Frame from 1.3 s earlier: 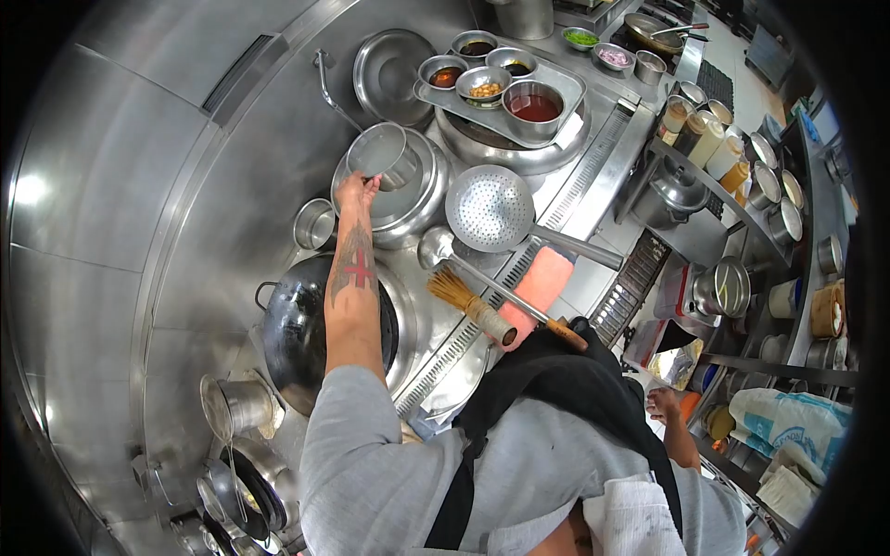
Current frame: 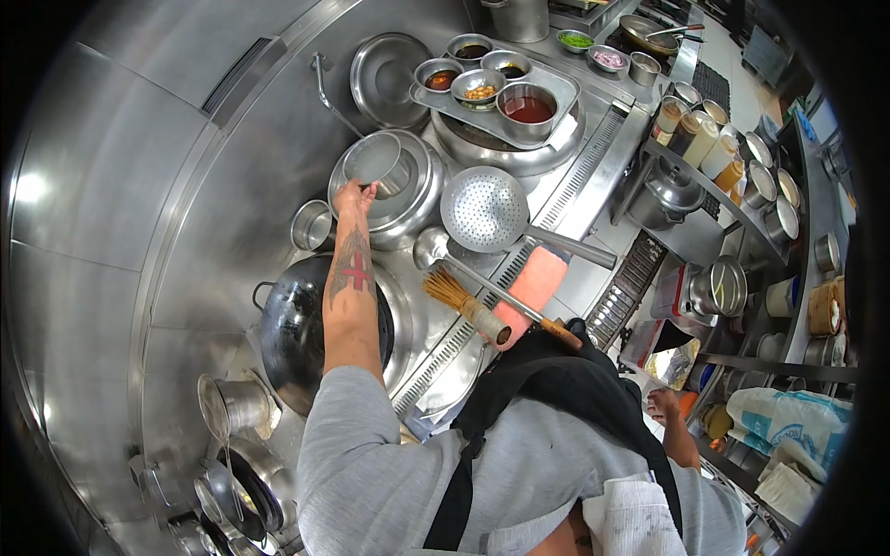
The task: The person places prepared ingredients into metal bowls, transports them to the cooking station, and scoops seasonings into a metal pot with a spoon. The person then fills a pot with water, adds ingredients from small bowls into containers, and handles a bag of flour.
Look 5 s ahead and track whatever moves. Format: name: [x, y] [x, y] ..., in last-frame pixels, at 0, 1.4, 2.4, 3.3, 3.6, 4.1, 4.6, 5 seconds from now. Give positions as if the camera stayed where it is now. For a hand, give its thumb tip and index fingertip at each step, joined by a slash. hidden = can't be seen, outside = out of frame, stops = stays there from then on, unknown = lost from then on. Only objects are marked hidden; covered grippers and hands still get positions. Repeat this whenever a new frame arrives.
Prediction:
small steel pot: [377, 164] [378, 164] [388, 161] [374, 156] [372, 153] [359, 143] stops
left hand: [361, 178]/[357, 180] [361, 178]/[356, 180] [370, 176]/[367, 177] [357, 170]/[355, 173] [353, 166]/[354, 168] [339, 158]/[339, 160] stops
right hand: [652, 393]/[648, 396] [647, 420]/[649, 412] [650, 417]/[655, 412] [648, 410]/[651, 407] [644, 411]/[647, 407] [637, 408]/[641, 405] stops

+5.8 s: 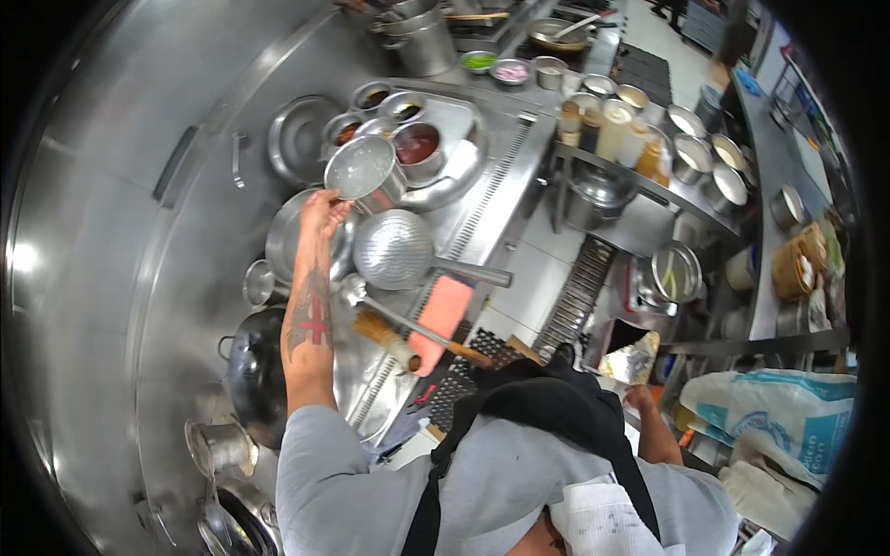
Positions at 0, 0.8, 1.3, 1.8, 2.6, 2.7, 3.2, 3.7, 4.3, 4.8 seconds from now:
small steel pot: [364, 174] [466, 100] [444, 100] [441, 108] stops
wooden-handled steel ladle: [409, 324] [409, 324] [409, 324] [409, 324] [409, 324] [409, 324] [400, 284] [498, 93] [512, 86] [552, 109]
left hand: [336, 191]/[335, 192] [456, 111]/[454, 113] [447, 112]/[447, 114] [446, 121]/[449, 123] [493, 259]/[486, 277] [481, 273]/[458, 297] [460, 284]/[463, 285] [465, 272]/[471, 269] [444, 309]/[447, 312] [443, 319]/[444, 322]
right hand: [625, 399]/[626, 394] [670, 311]/[665, 305] [643, 147]/[633, 133] [616, 94]/[602, 87] [536, 209]/[518, 207] [526, 238]/[512, 235] [507, 261]/[495, 263] [549, 124]/[542, 123] [556, 91]/[545, 100] [588, 134]/[588, 134]

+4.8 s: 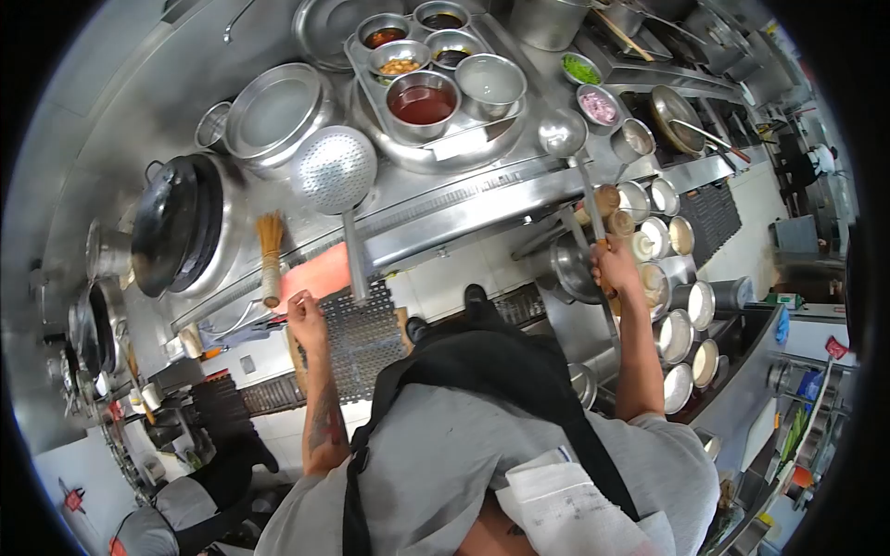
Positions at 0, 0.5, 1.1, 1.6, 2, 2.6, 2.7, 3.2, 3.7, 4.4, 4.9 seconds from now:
wooden-handled steel ladle: [585, 188] [418, 187] [290, 261] [295, 250] stops
long metal spoon: hidden hidden hidden hidden [641, 209] [645, 199] [646, 197] [665, 216] [625, 88] [500, 74] [502, 69]
left hand: [307, 293]/[309, 294] [322, 296]/[328, 303] [275, 297]/[273, 284] [307, 307]/[304, 301] [507, 207]/[504, 198] [548, 195]/[546, 187] [560, 192]/[558, 184] [642, 143]/[637, 141] [580, 171]/[578, 169] [357, 234]/[354, 231] [382, 200]/[375, 197]
right hand: [592, 247]/[593, 244] [451, 278]/[445, 246] [309, 330]/[303, 287] [467, 267]/[458, 247] [661, 205]/[658, 215] [656, 211]/[653, 206] [655, 210]/[651, 202] [682, 235]/[676, 232] [663, 106]/[654, 105] [510, 51]/[511, 55] [510, 46]/[508, 47]

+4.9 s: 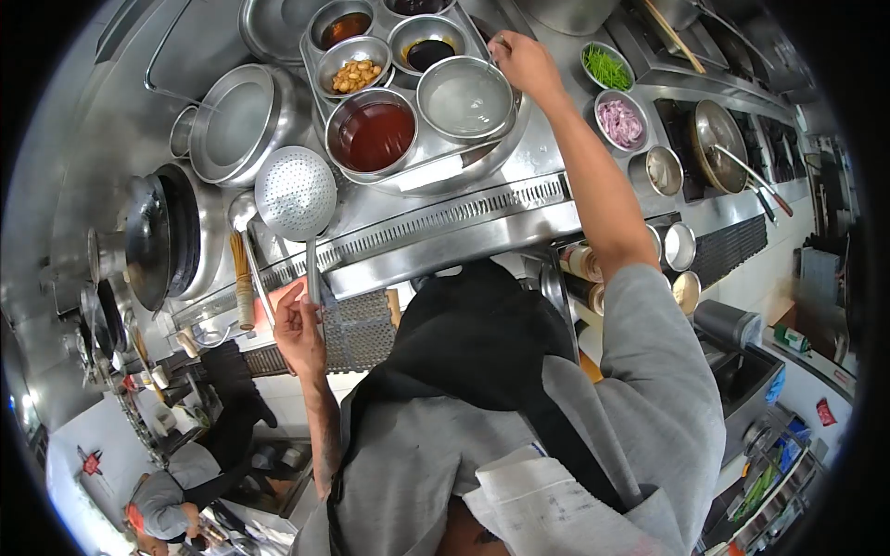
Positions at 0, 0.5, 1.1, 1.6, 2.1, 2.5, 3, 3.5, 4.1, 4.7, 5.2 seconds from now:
long metal spoon: [480, 83] [484, 85] [486, 92] [474, 84] [484, 82] [470, 70] hidden hidden [481, 91] [514, 132] [263, 235]
left hand: [306, 297]/[303, 287] [314, 294]/[309, 283] [319, 297]/[309, 285] [319, 292]/[310, 280] [317, 293]/[309, 281] [326, 297]/[319, 285] [309, 330]/[297, 319] [328, 327]/[318, 318] [348, 286]/[340, 273] [270, 345]/[263, 332] [218, 401]/[216, 396]
right hand: [493, 50]/[493, 50] [491, 49]/[491, 46] [495, 54]/[498, 54] [495, 60]/[493, 61] [489, 55]/[489, 53] [496, 73]/[494, 70] [504, 72]/[497, 66] [494, 72]/[500, 66] [492, 69]/[492, 69] [574, 156]/[566, 148] [291, 276]/[305, 264]

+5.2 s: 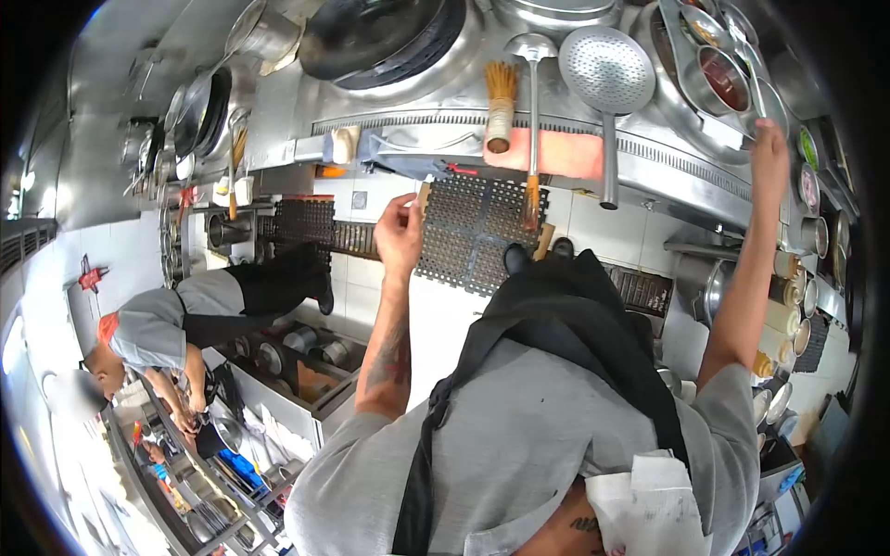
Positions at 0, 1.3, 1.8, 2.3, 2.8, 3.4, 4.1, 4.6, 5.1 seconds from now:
long metal spoon: [755, 83] [378, 200] [453, 258] [473, 338] [484, 390] [531, 391] [630, 388] hidden hidden
blue and white cloth flour bag: outside outside outside outside outside outside outside outside [551, 549]
gray-blue cloth: [403, 156] [397, 183] [395, 164] [395, 164] hidden hidden hidden hidden hidden
left hand: [418, 205]/[416, 198] [388, 201]/[401, 213] [403, 217]/[404, 209] outside outside outside [608, 392]/[594, 398] [557, 503]/[568, 502] [526, 525]/[525, 502]
right hand: [766, 123]/[758, 123] [384, 235]/[388, 237] [456, 303]/[451, 307] [525, 362]/[522, 364] [470, 397]/[463, 393] [501, 369]/[492, 364] [524, 464]/[530, 460] [569, 497]/[581, 488] [551, 545]/[567, 541]

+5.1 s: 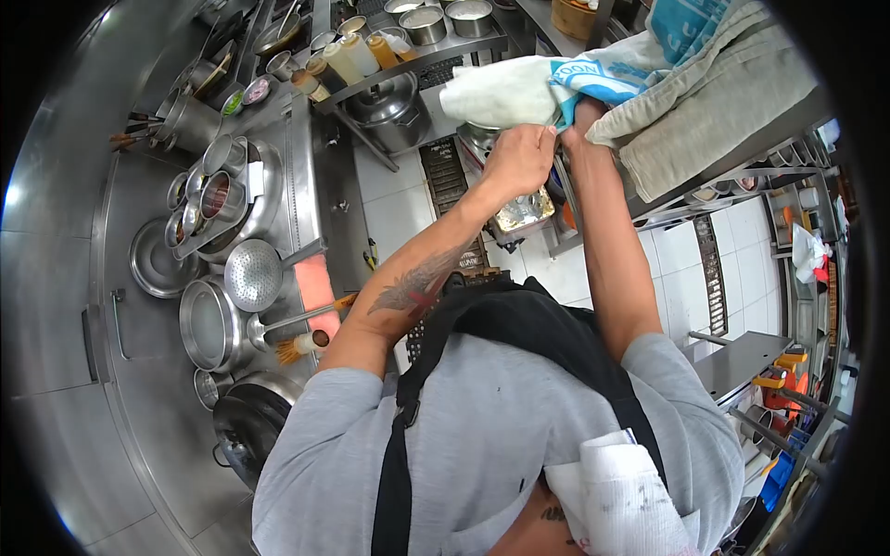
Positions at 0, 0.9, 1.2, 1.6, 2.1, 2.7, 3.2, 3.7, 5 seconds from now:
long metal spoon: hidden hidden hidden [549, 39] [540, 39] [553, 82] [562, 122] hidden [547, 21]
blue and white cloth flour bag: [591, 76] [650, 12] [644, 30] [646, 40] [650, 46] [619, 55] [609, 50] [630, 35] [637, 44]
left hand: [552, 126]/[543, 150] [542, 92]/[538, 119] [555, 116]/[537, 133] [550, 40]/[550, 58] [538, 23]/[546, 32] [561, 129]/[562, 143] [539, 133]/[541, 146] [544, 133]/[548, 130] [481, 113]/[468, 121]
right hand: [588, 80]/[574, 71] [566, 61]/[557, 55] [580, 63]/[568, 59] [586, 93]/[583, 82] [587, 123]/[586, 106] [588, 91]/[586, 84] [571, 92]/[571, 87] [568, 116]/[568, 117] [573, 91]/[576, 80]

